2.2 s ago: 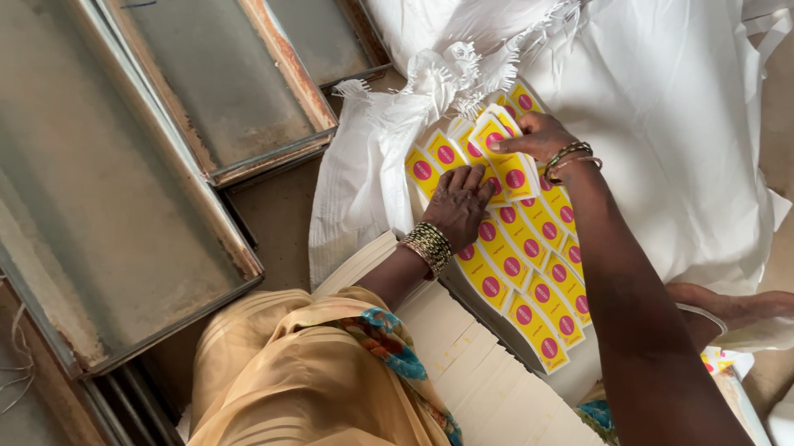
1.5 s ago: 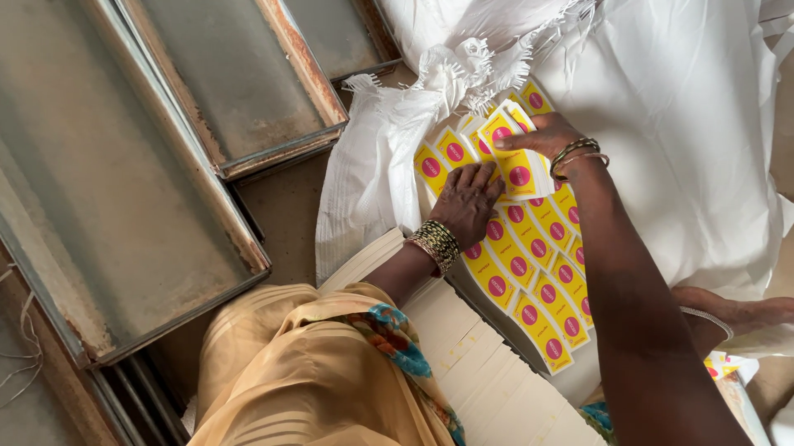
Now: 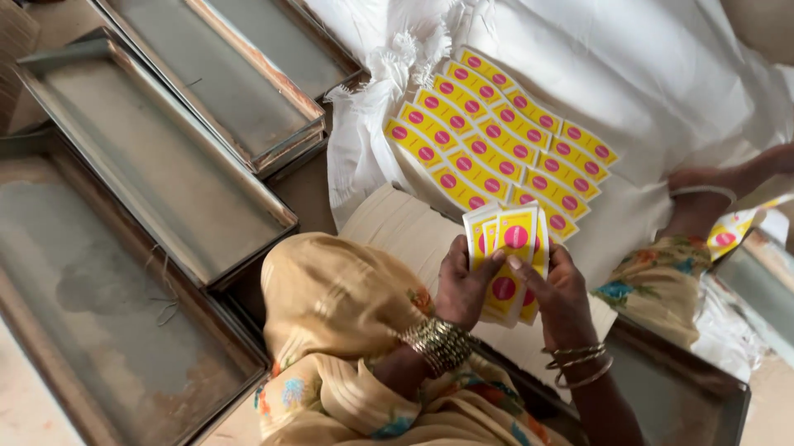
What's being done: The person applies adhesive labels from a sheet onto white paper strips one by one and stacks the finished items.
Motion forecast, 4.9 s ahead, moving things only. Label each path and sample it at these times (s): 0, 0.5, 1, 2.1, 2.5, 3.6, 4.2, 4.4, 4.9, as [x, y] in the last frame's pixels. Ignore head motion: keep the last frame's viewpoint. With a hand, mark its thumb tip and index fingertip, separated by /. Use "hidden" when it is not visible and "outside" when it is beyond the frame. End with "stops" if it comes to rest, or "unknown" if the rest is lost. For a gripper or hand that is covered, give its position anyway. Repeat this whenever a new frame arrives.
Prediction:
bunch of yellow and pink printed paper labels: [509, 260] [509, 314] [527, 288] [528, 291] [526, 301] [522, 307] [520, 306] [515, 305] [529, 299]
left hand: [499, 252]/[492, 239] [502, 309]/[494, 289] [532, 309]/[520, 274] [495, 290]/[486, 279] [483, 303]/[493, 283] [485, 305]/[488, 292] [492, 307]/[497, 282] [485, 303]/[491, 281] [525, 300]/[529, 273]
right hand: [518, 260]/[524, 240] [528, 315]/[515, 295] [542, 321]/[566, 288] [571, 313]/[565, 291] [544, 317]/[561, 284] [548, 326]/[548, 288] [531, 325]/[548, 280] [530, 324]/[553, 275] [534, 318]/[541, 296]

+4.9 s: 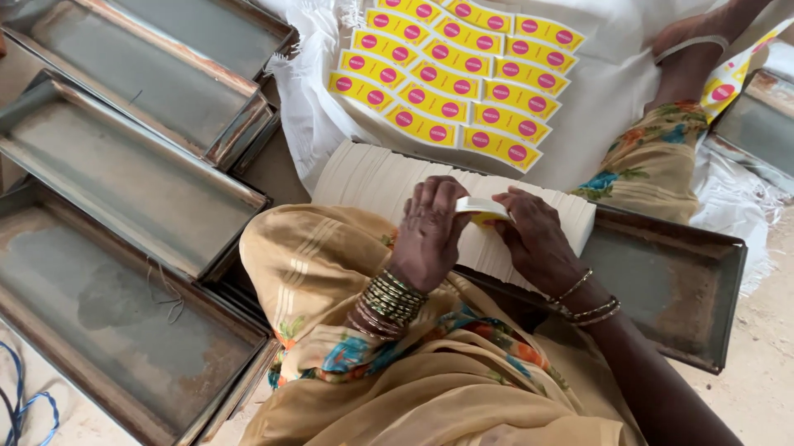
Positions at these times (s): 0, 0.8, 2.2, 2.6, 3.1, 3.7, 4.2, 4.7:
bunch of yellow and pink printed paper labels: [481, 211] [485, 214] [584, 252] hidden hidden hidden hidden hidden
left hand: [470, 214]/[461, 186] [457, 229]/[454, 215] [446, 209]/[450, 197] [424, 207]/[427, 200] [416, 204]/[416, 199] [415, 208]/[414, 204] [403, 172]/[400, 164] [360, 95]/[373, 76]
right hand: [499, 228]/[501, 205] [513, 224]/[518, 206] [584, 245]/[613, 232] [586, 241]/[621, 196] [580, 237]/[597, 200] [571, 227]/[585, 192] [538, 188]/[552, 164] [437, 124]/[439, 99]

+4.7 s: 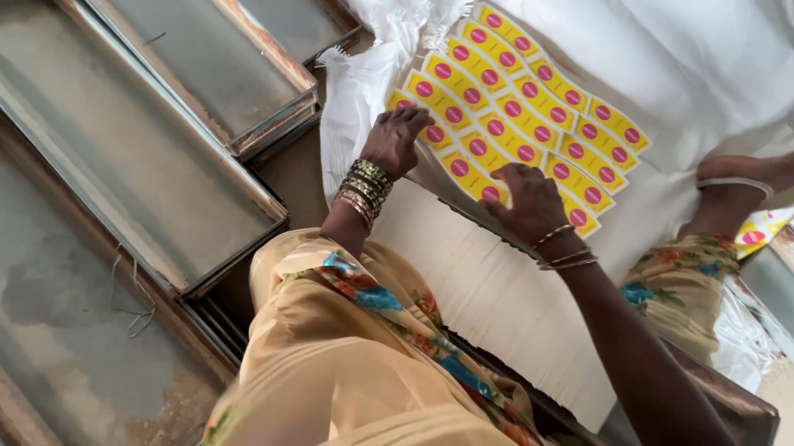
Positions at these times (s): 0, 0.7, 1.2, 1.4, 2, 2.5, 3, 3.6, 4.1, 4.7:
bunch of yellow and pink labels with white backs: [475, 181] [470, 185] [468, 184] [465, 182] [455, 174] [451, 174] [474, 163] stops
left hand: [409, 139]/[428, 125] [403, 142]/[426, 130] [397, 141]/[427, 133] [397, 142]/[425, 135] [400, 150]/[426, 132] [417, 139]/[432, 130] [432, 130]/[439, 106] [434, 129]/[440, 111] [429, 136]/[441, 114] [428, 140]/[435, 111]
right hand: [486, 204]/[496, 178] [473, 208]/[483, 184] [471, 208]/[481, 190] [473, 204]/[479, 194] [465, 192]/[469, 180] [457, 194]/[468, 175] [484, 165]/[495, 170] [482, 160]/[486, 160] [480, 171]/[484, 163] [482, 162]/[481, 163]

